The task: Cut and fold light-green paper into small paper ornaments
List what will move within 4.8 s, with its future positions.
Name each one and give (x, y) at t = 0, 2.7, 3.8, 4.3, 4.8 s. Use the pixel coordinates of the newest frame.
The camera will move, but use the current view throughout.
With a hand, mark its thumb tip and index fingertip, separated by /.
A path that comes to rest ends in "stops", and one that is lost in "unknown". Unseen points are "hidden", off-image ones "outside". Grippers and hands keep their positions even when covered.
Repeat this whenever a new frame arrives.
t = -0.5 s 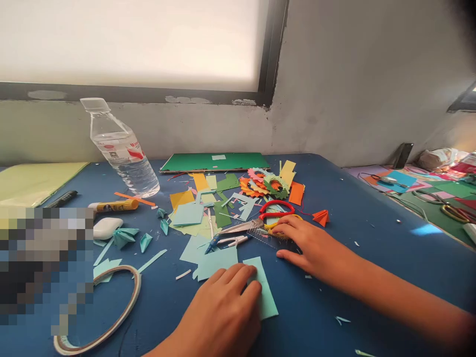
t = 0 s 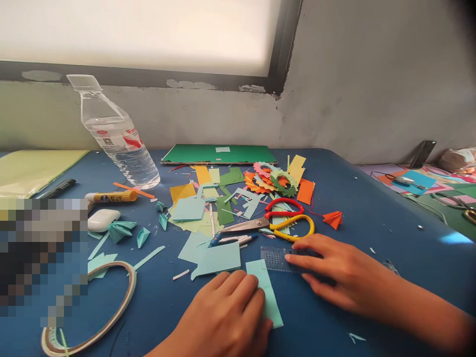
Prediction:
clear plastic ruler: (316, 263) (311, 258) (306, 247) (309, 257) (325, 245)
creased light-green paper strip: (265, 293) (262, 281) (325, 323) (299, 310) (324, 330)
left hand: (265, 312)/(263, 306) (262, 309)/(265, 303) (268, 268)/(251, 256) (259, 275)/(252, 257) (261, 274)/(254, 292)
right hand: (308, 272)/(286, 263) (306, 266)/(277, 261) (302, 289)/(284, 248) (306, 305)/(287, 266) (321, 310)/(295, 258)

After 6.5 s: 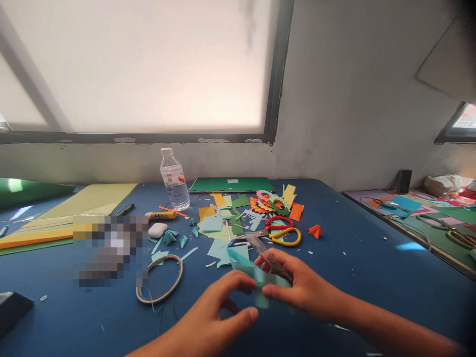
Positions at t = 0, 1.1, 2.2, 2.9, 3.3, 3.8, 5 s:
clear plastic ruler: (269, 259) (311, 210) (250, 217) (249, 216) (260, 224) (266, 230) (272, 255)
creased light-green paper strip: (257, 277) hidden (300, 204) stops
light-green paper square: (211, 224) (209, 229) (219, 236) (220, 239) (223, 239) (238, 256) (236, 261)
left hand: (255, 303)/(259, 286) (214, 236)/(210, 227) (214, 242)/(214, 240) (216, 242)/(215, 247) (217, 244)/(222, 245) (231, 272)/(234, 276) (229, 273)/(234, 280)
right hand: (261, 293)/(255, 268) (299, 212)/(302, 208) (229, 219)/(237, 213) (230, 214)/(236, 216) (238, 231)/(248, 226) (250, 253)/(257, 251) (243, 278)/(246, 272)

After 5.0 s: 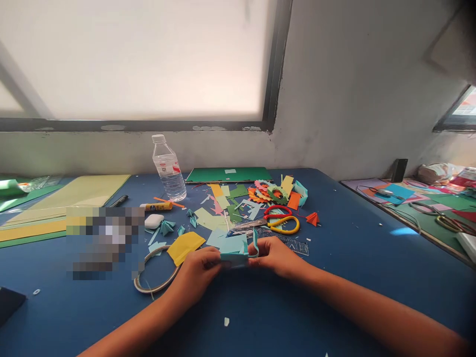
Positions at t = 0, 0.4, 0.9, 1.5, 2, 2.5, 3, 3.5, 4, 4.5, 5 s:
light-green paper square: (234, 250) (236, 246) (234, 251) (221, 245) (211, 236) (199, 232) (201, 238) (212, 244) (215, 248) (215, 250) (208, 255)
red and yellow scissors: (269, 221) (269, 221) (269, 221) (268, 222) (271, 212) (270, 230) (256, 269) (252, 268) (251, 268) (250, 272) (280, 237)
left hand: (228, 262)/(233, 269) (225, 260)/(228, 267) (230, 259)/(225, 269) (224, 252)/(225, 249) (214, 245)/(215, 237) (204, 243)/(202, 233) (203, 251)/(204, 241) (212, 258)/(215, 246) (216, 263)/(220, 251) (218, 266)/(221, 254) (211, 261)/(214, 266)
right hand: (242, 266)/(245, 261) (242, 258)/(249, 261) (242, 256)/(247, 259) (269, 224)/(265, 222) (279, 215)/(279, 213) (260, 244)/(264, 236) (246, 312)/(255, 277) (244, 300)/(255, 279) (250, 294)/(256, 281) (238, 286)/(255, 288) (274, 260)/(282, 238)

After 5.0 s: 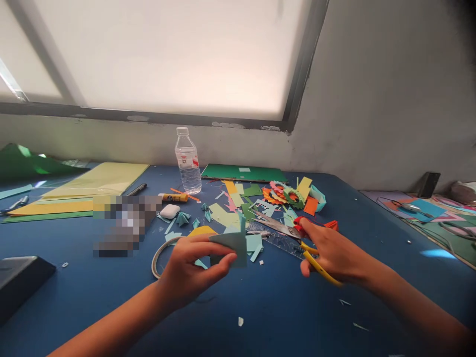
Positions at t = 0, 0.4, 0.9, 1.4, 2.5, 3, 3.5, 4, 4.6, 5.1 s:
light-green paper square: (229, 249) (231, 249) (234, 255) (235, 257) (234, 259) (233, 259) (236, 259) (236, 256) (278, 271) (274, 284)
red and yellow scissors: (301, 240) (300, 251) (297, 258) (298, 258) (299, 259) (299, 260) (297, 248) (288, 237) (295, 234) (295, 234)
left hand: (232, 256)/(236, 261) (233, 261)/(238, 266) (234, 267)/(239, 271) (233, 266)/(237, 271) (233, 268)/(238, 276) (234, 268)/(237, 273) (236, 269)/(242, 276) (239, 256)/(237, 264) (261, 308)/(271, 282) (257, 269)/(261, 273)
right hand: (292, 264)/(302, 241) (296, 289)/(307, 252) (294, 294)/(305, 259) (293, 292)/(304, 259) (297, 295)/(308, 261) (295, 292)/(307, 262) (292, 263)/(304, 251) (296, 243)/(297, 237) (283, 271)/(294, 277) (286, 286)/(292, 287)

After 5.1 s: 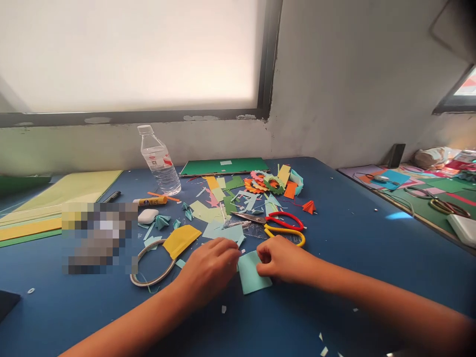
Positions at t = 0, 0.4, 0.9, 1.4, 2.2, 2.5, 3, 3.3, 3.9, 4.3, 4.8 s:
clear plastic ruler: (260, 232) (260, 232) (260, 232) (260, 232) (237, 214) (231, 215) (237, 193) (304, 266) (290, 260) stops
L-shaped light-green paper scrap: hidden hidden (224, 238) (229, 207) hidden hidden hidden hidden hidden hidden hidden
left hand: (237, 260)/(241, 263) (249, 286)/(254, 296) (252, 283)/(254, 295) (252, 283)/(257, 294) (245, 290)/(258, 298) (244, 290)/(258, 296) (244, 289)/(258, 293) (247, 289)/(249, 300) (252, 289)/(264, 287) (254, 288)/(261, 289) (252, 287)/(259, 295)
right hand: (266, 271)/(270, 271) (264, 268)/(258, 251) (235, 243)/(226, 231) (237, 195)/(237, 191) (228, 220)/(223, 207) (219, 225)/(210, 212) (235, 194)/(225, 178) (279, 276)/(265, 270) (267, 274)/(255, 271) (278, 275)/(264, 261) (276, 273)/(267, 273)

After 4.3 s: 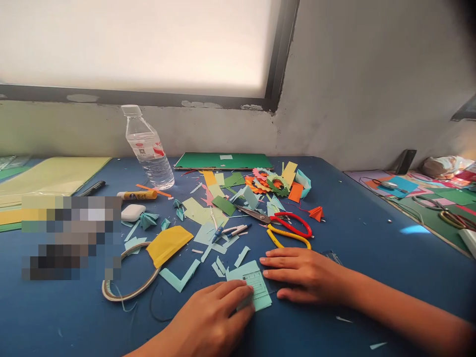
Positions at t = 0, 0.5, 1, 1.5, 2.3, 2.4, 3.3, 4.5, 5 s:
clear plastic ruler: (292, 277) (291, 278) (286, 274) (283, 272) (284, 272) (284, 272) (283, 275) (286, 270) (287, 270)
pen with blue grip: (219, 231) (219, 231) (219, 231) (219, 231) (219, 231) (219, 231) (224, 232) (252, 238) (252, 239)
left hand: (251, 316)/(258, 315) (249, 315)/(256, 323) (247, 313)/(248, 324) (249, 314)/(262, 303) (249, 315)/(264, 299) (247, 312)/(263, 299) (267, 317)/(266, 287) (262, 319)/(269, 292) (262, 319)/(269, 294)
right hand: (280, 296)/(263, 277) (278, 296)/(267, 294) (266, 291)/(255, 286) (295, 228)/(288, 226) (314, 202)/(310, 206) (303, 206)/(300, 210) (224, 220)/(227, 228) (231, 253)/(242, 271) (232, 252)/(242, 270)

